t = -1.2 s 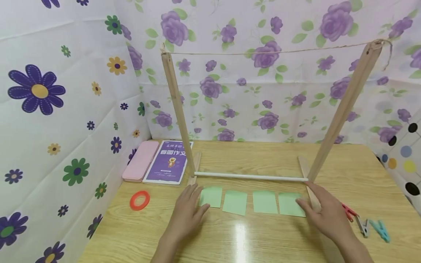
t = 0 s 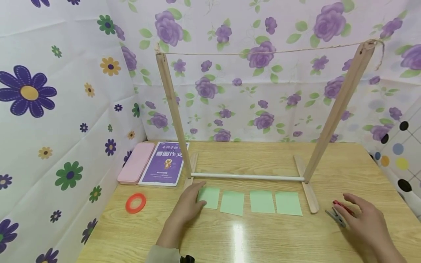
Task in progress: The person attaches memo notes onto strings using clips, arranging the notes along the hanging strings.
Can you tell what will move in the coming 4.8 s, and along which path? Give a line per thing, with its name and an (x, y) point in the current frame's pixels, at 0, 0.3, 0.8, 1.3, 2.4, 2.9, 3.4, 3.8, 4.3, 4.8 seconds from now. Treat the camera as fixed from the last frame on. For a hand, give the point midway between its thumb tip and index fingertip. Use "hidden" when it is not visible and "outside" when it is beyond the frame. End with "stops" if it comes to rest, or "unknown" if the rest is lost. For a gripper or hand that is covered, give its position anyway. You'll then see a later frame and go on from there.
green memo note: (209, 197) (209, 199) (206, 196) (204, 191) (199, 183) (197, 184) stops
gray clothespin: (336, 217) (336, 217) (336, 217) (336, 217) (333, 207) (334, 206) (332, 208) (332, 208) (331, 208) (329, 203)
left hand: (204, 190) (205, 191) (201, 191) (199, 188) (194, 182) (192, 184) (193, 184) (192, 184) stops
right hand: (332, 197) (333, 203) (330, 205) (336, 207) (325, 204) (325, 204) (330, 210) (332, 212) (328, 212) (321, 201)

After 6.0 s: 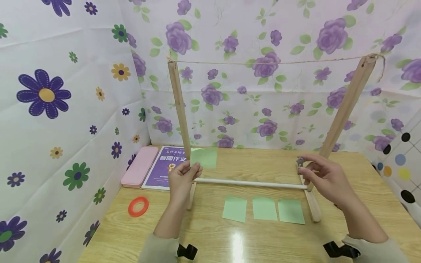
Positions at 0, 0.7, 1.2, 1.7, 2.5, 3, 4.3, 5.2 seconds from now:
green memo note: (204, 159) (201, 141) (199, 130) (201, 120) (197, 101) (196, 93) (194, 84) (192, 82)
gray clothespin: (300, 163) (275, 144) (260, 123) (244, 97) (210, 52) (197, 54) (193, 59) (188, 62)
left hand: (196, 161) (194, 148) (190, 137) (188, 128) (182, 111) (179, 104) (177, 96) (175, 96)
right hand: (295, 164) (274, 141) (260, 121) (246, 89) (209, 41) (193, 43) (186, 49) (180, 56)

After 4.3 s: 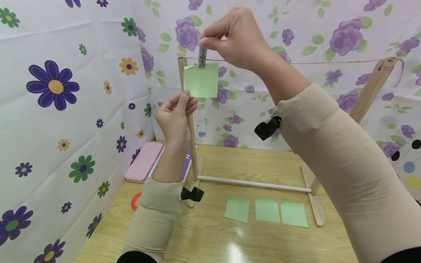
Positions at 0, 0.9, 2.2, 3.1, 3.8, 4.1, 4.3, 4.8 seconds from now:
green memo note: (201, 81) (200, 80) (191, 88) stops
gray clothespin: (203, 56) (197, 59) (197, 66) stops
left hand: (186, 92) (184, 93) (192, 105) (214, 153) (229, 193) (229, 200) (228, 202) (223, 198)
right hand: (198, 45) (192, 52) (246, 105) (283, 160) (310, 180) (323, 187) (330, 191) (348, 203)

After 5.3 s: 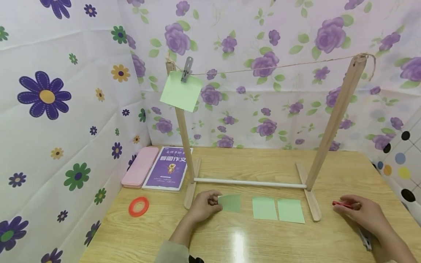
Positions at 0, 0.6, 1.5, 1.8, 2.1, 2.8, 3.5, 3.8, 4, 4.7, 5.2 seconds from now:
green memo note: (230, 203) (229, 203) (229, 201) (229, 202) (229, 203) (230, 182) (225, 156) (224, 147) (223, 142) (224, 122) (226, 110)
red clothespin: (342, 205) (341, 206) (343, 201) (346, 196) (346, 191) (345, 173) (346, 154) (334, 147) (329, 144) (293, 116) (268, 99)
left hand: (220, 199) (220, 200) (219, 205) (220, 203) (221, 202) (221, 182) (216, 162) (214, 153) (213, 150) (213, 131) (213, 119)
right hand: (331, 201) (335, 204) (344, 194) (344, 188) (347, 186) (346, 168) (346, 150) (336, 142) (331, 138) (296, 109) (271, 89)

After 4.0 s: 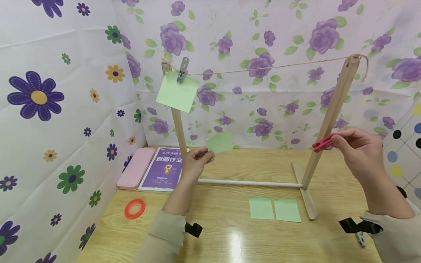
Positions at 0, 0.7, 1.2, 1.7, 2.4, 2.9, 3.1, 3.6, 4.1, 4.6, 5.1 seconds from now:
green memo note: (220, 142) (221, 122) (224, 110) (223, 100) (223, 95) (223, 93) (223, 91) (223, 90) (222, 92) (222, 96) (220, 95)
red clothespin: (324, 143) (290, 116) (266, 99) (245, 73) (226, 70) (224, 72) (223, 72) (224, 71) (223, 72) (221, 77) (221, 77)
left hand: (210, 150) (209, 132) (209, 120) (209, 112) (208, 108) (208, 106) (207, 104) (207, 104) (207, 104) (208, 106) (213, 112)
right hand: (326, 137) (292, 110) (267, 89) (245, 63) (220, 61) (218, 64) (217, 65) (216, 67) (217, 69) (226, 59) (243, 94)

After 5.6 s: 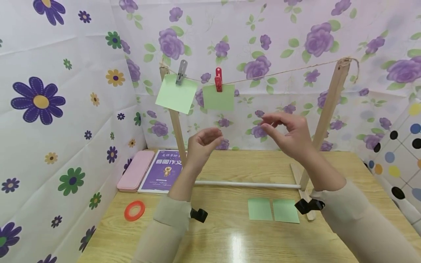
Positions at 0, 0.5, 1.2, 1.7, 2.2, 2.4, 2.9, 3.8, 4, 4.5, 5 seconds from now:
gray clothespin: (353, 235) (353, 235) (353, 235) (353, 235) (353, 235) (353, 235) (353, 235) (359, 233) (359, 230) (356, 225) (343, 219)
left hand: (219, 135) (232, 163) (241, 186) (245, 193) (250, 200) stops
right hand: (258, 124) (280, 154) (305, 175) (324, 185) (342, 200) (345, 205) (346, 216) (336, 209) (340, 215) (338, 216) (330, 212)

